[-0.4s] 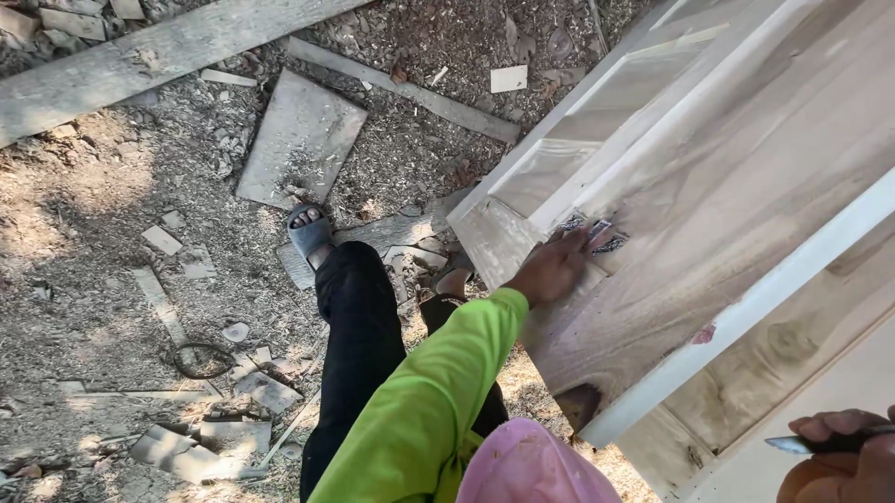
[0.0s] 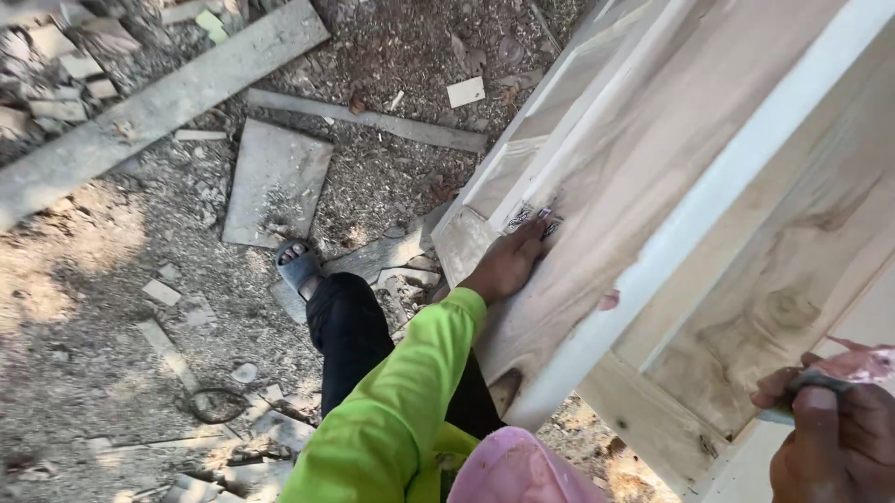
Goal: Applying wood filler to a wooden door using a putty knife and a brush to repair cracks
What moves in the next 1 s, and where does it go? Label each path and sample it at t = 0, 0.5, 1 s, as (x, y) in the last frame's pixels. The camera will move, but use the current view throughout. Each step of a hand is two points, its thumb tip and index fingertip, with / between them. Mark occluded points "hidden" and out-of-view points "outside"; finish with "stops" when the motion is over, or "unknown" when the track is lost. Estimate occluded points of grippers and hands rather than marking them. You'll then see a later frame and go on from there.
putty knife with pink filler: (825, 384) (677, 324) (648, 338)
left hand: (538, 245)/(546, 223) (498, 314)/(517, 281) (416, 391)/(435, 362)
right hand: (820, 396)/(815, 380) (700, 348)/(691, 311) (689, 368)/(667, 336)

